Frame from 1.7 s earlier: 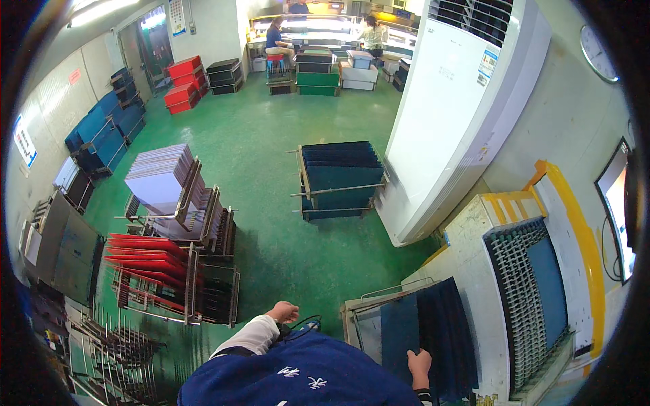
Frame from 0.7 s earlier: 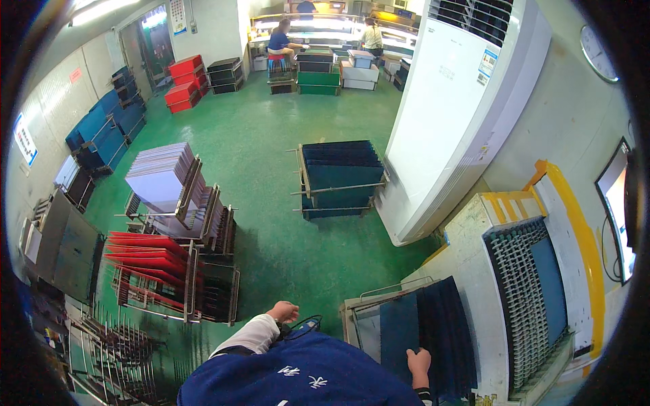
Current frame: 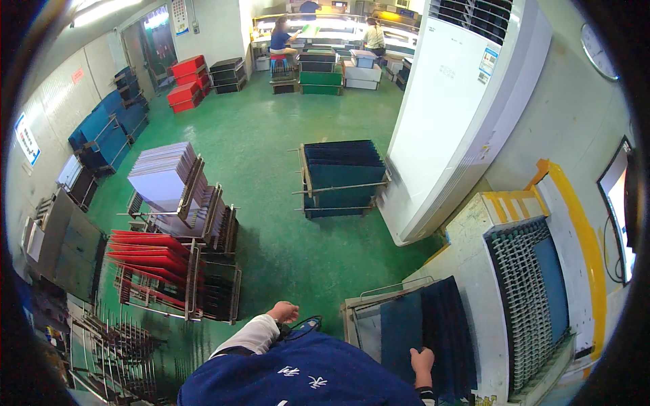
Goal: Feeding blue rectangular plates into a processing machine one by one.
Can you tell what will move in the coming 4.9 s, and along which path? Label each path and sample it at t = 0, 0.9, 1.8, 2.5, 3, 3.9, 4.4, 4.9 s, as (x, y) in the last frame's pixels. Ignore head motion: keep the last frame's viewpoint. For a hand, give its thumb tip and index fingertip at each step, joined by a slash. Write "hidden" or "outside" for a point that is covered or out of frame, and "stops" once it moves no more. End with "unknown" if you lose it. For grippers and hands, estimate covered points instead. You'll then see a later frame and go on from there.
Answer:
blue rectangular plate: (401, 332) (400, 337) (516, 321) (527, 304) (535, 302) (538, 305) (532, 293) (532, 293)
blue rectangular plate: hidden hidden (418, 347) (418, 347) (418, 347) (418, 347) (418, 347) (413, 332)
right hand: (414, 351)/(419, 351) (409, 356)/(417, 357) (508, 366)/(511, 363) (509, 326)/(502, 323) (507, 316)/(517, 310) (513, 316)/(521, 312) (434, 345)/(438, 339) (414, 356)/(421, 348)

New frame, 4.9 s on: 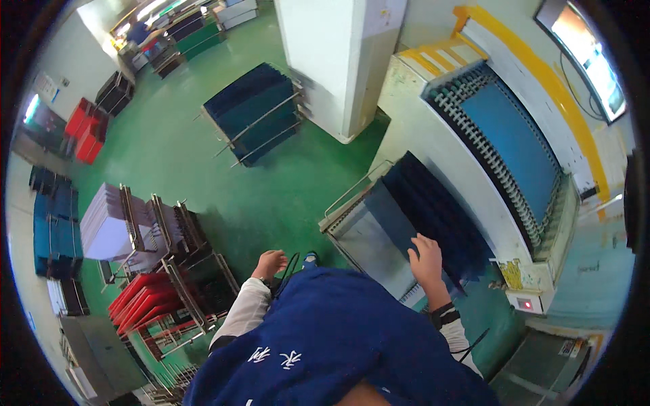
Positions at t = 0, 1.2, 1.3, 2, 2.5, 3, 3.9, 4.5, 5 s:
left hand: (282, 251)/(282, 253) (279, 266)/(280, 269) (279, 265)/(280, 268) (263, 262)/(262, 266) (242, 221)/(243, 222) (235, 203)/(237, 204) (191, 186)/(195, 185) (130, 167)/(133, 160) (124, 161)/(123, 156)
right hand: (411, 251)/(414, 240) (422, 239)/(428, 232) (422, 238)/(428, 233) (417, 241)/(423, 236) (420, 240)/(428, 233) stops

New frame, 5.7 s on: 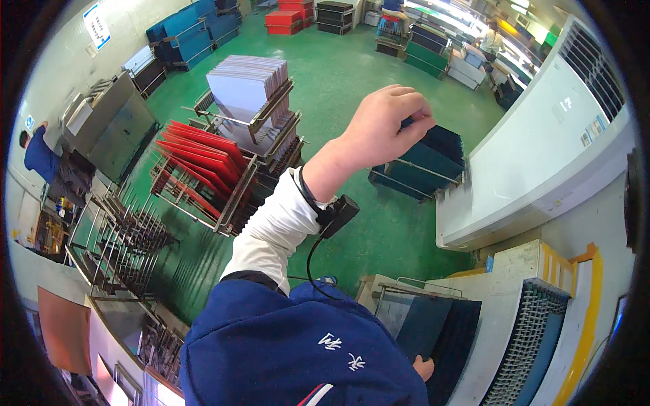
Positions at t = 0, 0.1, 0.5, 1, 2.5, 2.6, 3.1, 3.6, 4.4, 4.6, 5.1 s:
blue rectangular plate: (421, 330) (421, 330) (421, 330) (422, 329) (422, 333) (421, 334) (421, 337) (417, 335) (477, 361) (490, 374) (521, 367)
left hand: (427, 123)/(424, 117) (432, 127)/(428, 120) (445, 152)/(443, 144) (451, 176)/(456, 166) (494, 209)/(529, 149) (441, 76)/(499, 84) unknown
right hand: (419, 358)/(427, 360) (419, 358)/(427, 361) (420, 357)/(426, 360) (420, 357)/(426, 361) (420, 358)/(427, 361) (420, 358)/(427, 360) (422, 359)/(427, 362) (413, 360)/(418, 362) outside outside (492, 393)/(492, 392)

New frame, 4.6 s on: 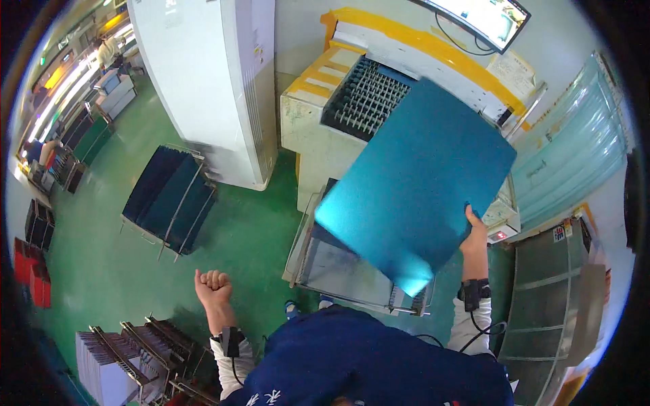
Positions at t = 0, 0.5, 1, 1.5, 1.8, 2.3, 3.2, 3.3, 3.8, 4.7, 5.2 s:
blue rectangular plate: (418, 185) (426, 130) (411, 114) stops
left hand: (195, 270)/(203, 283) (184, 277)/(196, 291) (191, 261)/(202, 276) (348, 230)/(340, 229) (354, 250)/(345, 255) (322, 286)/(320, 285) (291, 313)/(291, 313) (290, 314)/(290, 314) (286, 334)/(290, 329) (288, 331)/(285, 332) (301, 313)/(302, 303)
right hand: (465, 208)/(462, 202) (439, 164)/(437, 163) (424, 149)/(417, 151) (373, 158)/(361, 152) (351, 247)/(304, 224) (288, 279)/(270, 279) (248, 322)/(233, 314) (245, 321)/(231, 316) (237, 339)/(226, 328) (254, 336)/(232, 322) (287, 320)/(251, 305)

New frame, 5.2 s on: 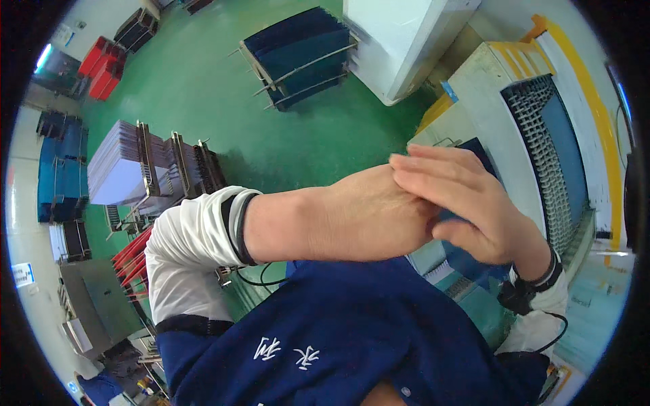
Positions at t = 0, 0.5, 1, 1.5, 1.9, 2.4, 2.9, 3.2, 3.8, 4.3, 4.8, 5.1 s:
left hand: (417, 230)/(423, 221) (454, 251)/(472, 230) (445, 252)/(456, 243) (439, 258)/(474, 234) (429, 189)/(451, 157) (431, 177)/(457, 140) (428, 173)/(458, 134) (432, 175)/(456, 136) (435, 162)/(457, 126) (439, 164)/(459, 133) (446, 174)/(471, 144) (442, 174)/(462, 140)
right hand: (433, 227)/(407, 181) (476, 276)/(446, 213) (459, 273)/(440, 207) (442, 275)/(428, 196) (420, 215)/(428, 143) (391, 217)/(398, 149) (370, 223)/(375, 156) (397, 189)/(410, 129) (373, 224)/(378, 159) (375, 231)/(378, 167) (391, 216)/(398, 156) (398, 209)/(408, 153)

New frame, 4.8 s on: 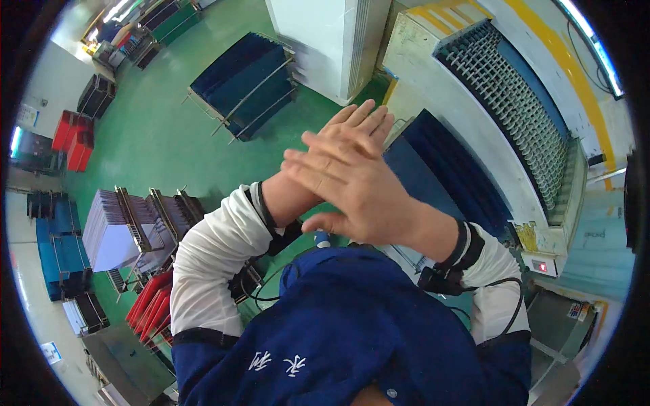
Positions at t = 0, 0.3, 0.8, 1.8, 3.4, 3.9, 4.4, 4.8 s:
blue rectangular plate: (418, 179) (418, 179) (418, 179) (418, 179) (470, 173) (519, 131) (531, 113) (529, 105)
left hand: (379, 158)/(395, 118) (380, 159)/(389, 117) (389, 145)/(392, 107) (391, 174)/(397, 137) (315, 150)/(314, 130) (255, 233)/(260, 239) (259, 223)/(263, 226) (257, 236)/(264, 238)
right hand: (314, 218)/(302, 159) (322, 209)/(315, 152) (330, 200)/(323, 148) (332, 187)/(323, 155) (512, 209)/(518, 203) (539, 182)/(537, 175) (530, 132)/(525, 131) (523, 120)/(518, 119)

